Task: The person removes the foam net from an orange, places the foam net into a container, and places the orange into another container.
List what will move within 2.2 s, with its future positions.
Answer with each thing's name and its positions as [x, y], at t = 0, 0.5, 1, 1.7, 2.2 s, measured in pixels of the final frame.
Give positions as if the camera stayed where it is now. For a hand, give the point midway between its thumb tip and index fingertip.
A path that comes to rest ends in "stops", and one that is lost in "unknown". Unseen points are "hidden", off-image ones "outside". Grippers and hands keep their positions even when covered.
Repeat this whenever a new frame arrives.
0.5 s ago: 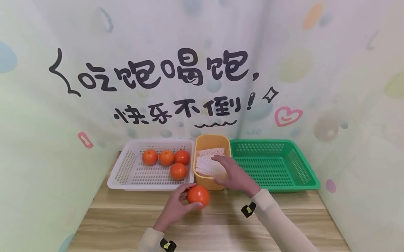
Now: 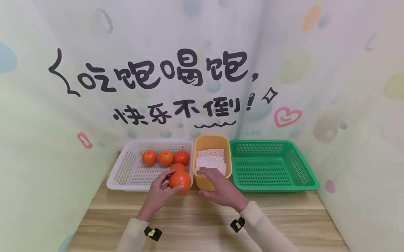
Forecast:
orange: [180, 181] [165, 167] [160, 163] [162, 169] [163, 171]
left hand: [179, 178] [167, 164] [162, 160] [163, 166] [166, 168]
right hand: [198, 182] [184, 191] [182, 188] stops

